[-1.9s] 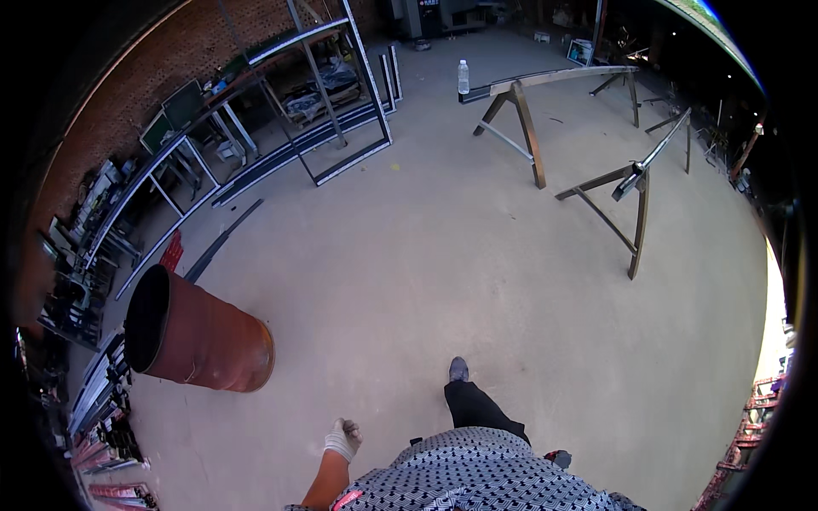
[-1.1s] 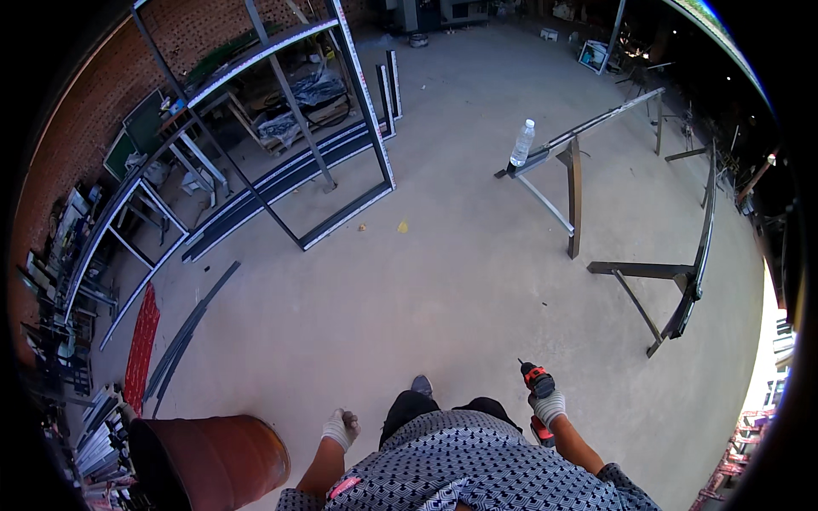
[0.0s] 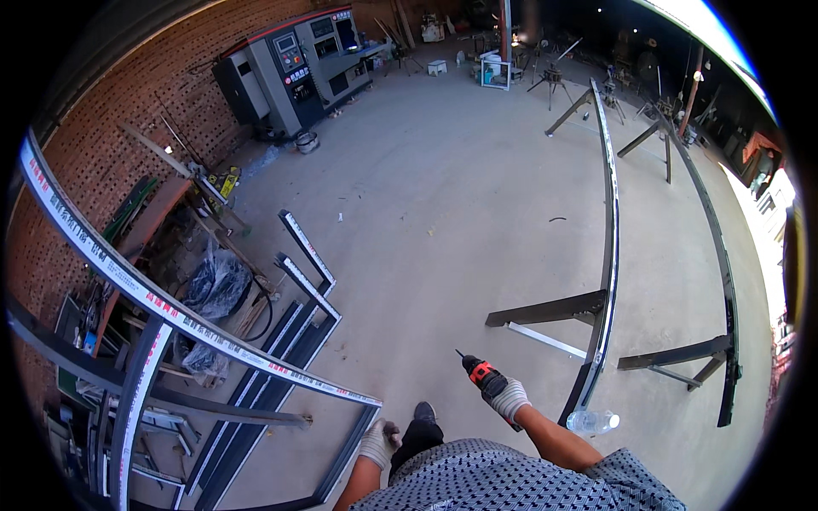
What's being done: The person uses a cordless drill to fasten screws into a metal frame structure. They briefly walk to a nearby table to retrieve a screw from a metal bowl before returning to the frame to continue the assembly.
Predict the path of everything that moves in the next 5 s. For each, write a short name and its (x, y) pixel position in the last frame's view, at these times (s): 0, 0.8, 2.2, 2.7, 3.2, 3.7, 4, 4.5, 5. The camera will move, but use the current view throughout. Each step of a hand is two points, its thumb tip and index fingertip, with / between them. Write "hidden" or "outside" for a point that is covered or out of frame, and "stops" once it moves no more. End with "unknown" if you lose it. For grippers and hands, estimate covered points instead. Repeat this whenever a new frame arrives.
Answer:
red and black cordless drill: (486, 377) (523, 274) (480, 112) (453, 103) (442, 89) (433, 74) (426, 78) (415, 71) (409, 69)
left hand: (383, 416)/(390, 423) (355, 280)/(361, 281) (377, 138)/(381, 136) (367, 103)/(370, 103) (367, 88)/(370, 87) (356, 64)/(359, 64) (348, 55)/(350, 55) (349, 52)/(348, 55) (352, 59)/(349, 61)
right hand: (485, 383)/(478, 375) (518, 285)/(520, 288) (476, 115)/(478, 117) (448, 106)/(448, 106) (439, 92)/(440, 91) (429, 76)/(432, 77) (421, 81)/(423, 82) (412, 74)/(414, 74) (408, 71)/(410, 70)

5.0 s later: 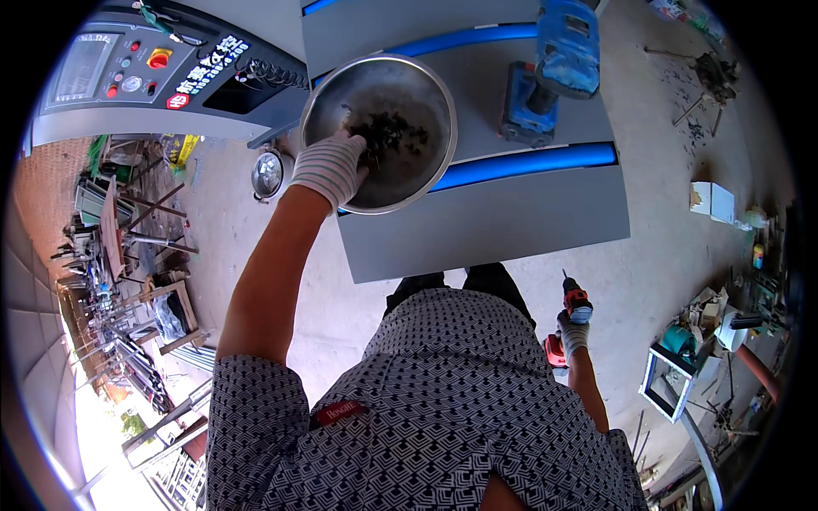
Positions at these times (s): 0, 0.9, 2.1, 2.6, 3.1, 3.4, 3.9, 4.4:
red and black cordless drill: (576, 304) (582, 290) (569, 284) (532, 275) (422, 265) (342, 260) (236, 320) (215, 425)
small brass screw: hidden hidden (302, 205) hidden hidden hidden hidden (237, 456)
left hand: (364, 168)/(356, 151) (365, 162)/(357, 153) (305, 211)/(309, 204) (239, 335)/(241, 327) (252, 408)/(252, 405) (266, 416)/(266, 413) (266, 439)/(268, 437) (236, 457)/(237, 455)
right hand: (560, 311)/(563, 318) (564, 301)/(568, 306) (556, 301)/(561, 300) (527, 293)/(531, 294) (420, 277)/(420, 272) (353, 272)/(356, 269) (243, 324)/(244, 319) (219, 428)/(219, 428)

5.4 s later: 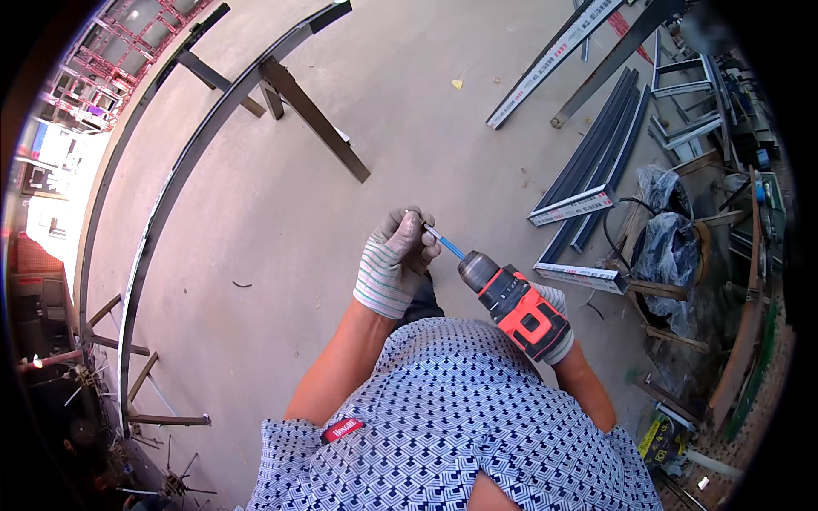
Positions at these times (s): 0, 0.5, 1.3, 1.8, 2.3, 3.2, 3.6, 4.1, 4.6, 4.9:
red and black cordless drill: (518, 308) (482, 103) outside outside outside outside outside outside outside outside
small brass screw: (417, 218) (403, 32) outside outside outside outside outside outside outside outside
left hand: (408, 213)/(417, 213) (398, 29)/(403, 34) outside outside outside outside outside outside outside outside
right hand: (515, 296)/(504, 287) (489, 88)/(475, 90) outside outside outside outside outside outside outside outside

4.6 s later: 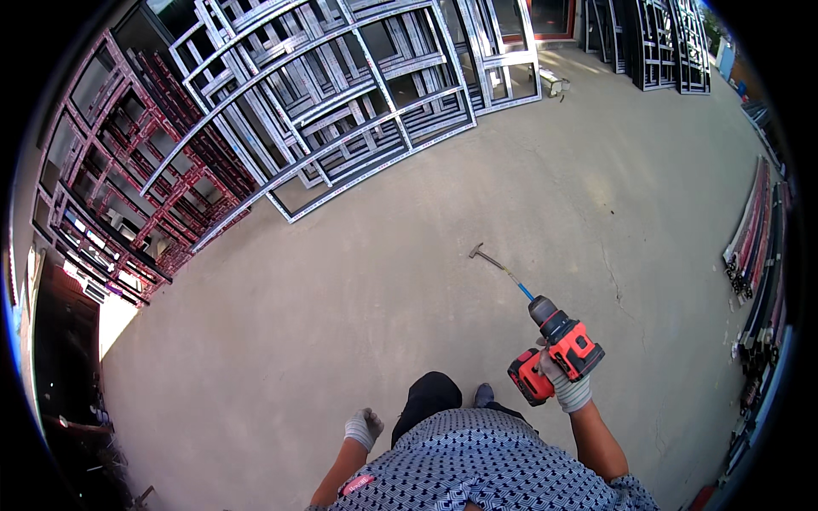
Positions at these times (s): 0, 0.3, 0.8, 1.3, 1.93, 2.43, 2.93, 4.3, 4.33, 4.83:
red and black cordless drill: (567, 345) (536, 239) (484, 116) (448, 67) (434, 62) (437, 76) (432, 99) (424, 104) stops
small brass screw: (507, 271) (476, 187) (440, 96) (409, 66) (404, 69) (404, 86) (402, 108) (396, 110) stops
left hand: (370, 410)/(371, 408) (375, 336)/(377, 334) (356, 167)/(357, 164) (368, 158)/(371, 158) (378, 108)/(382, 109) (379, 108)/(384, 109) (378, 104)/(381, 112) (389, 107)/(383, 109) stops
right hand: (541, 357)/(541, 348) (514, 249)/(514, 243) (468, 125)/(468, 124) (439, 72)/(440, 74) (429, 66)/(429, 68) (433, 80)/(432, 83) (430, 104)/(429, 105) (421, 106)/(423, 113) stops

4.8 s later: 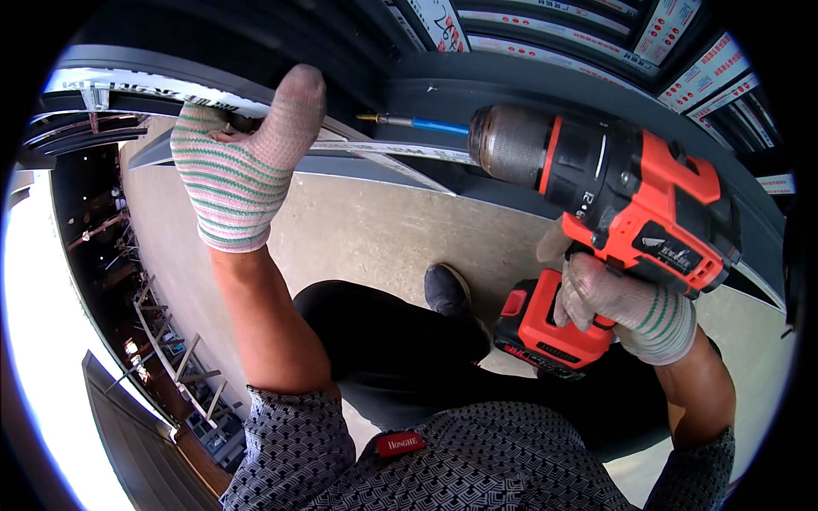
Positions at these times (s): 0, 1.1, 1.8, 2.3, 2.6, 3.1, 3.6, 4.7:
red and black cordless drill: (626, 211) (622, 206) (624, 205) (625, 202) (625, 203) (622, 212) (622, 216) (611, 228)
left hand: (316, 83)/(274, 90) (306, 88)/(280, 91) (320, 85)/(287, 71) (327, 83)/(276, 108) (316, 89)/(273, 106) (321, 88)/(273, 118) (325, 88)/(280, 100) (305, 88)/(273, 88)

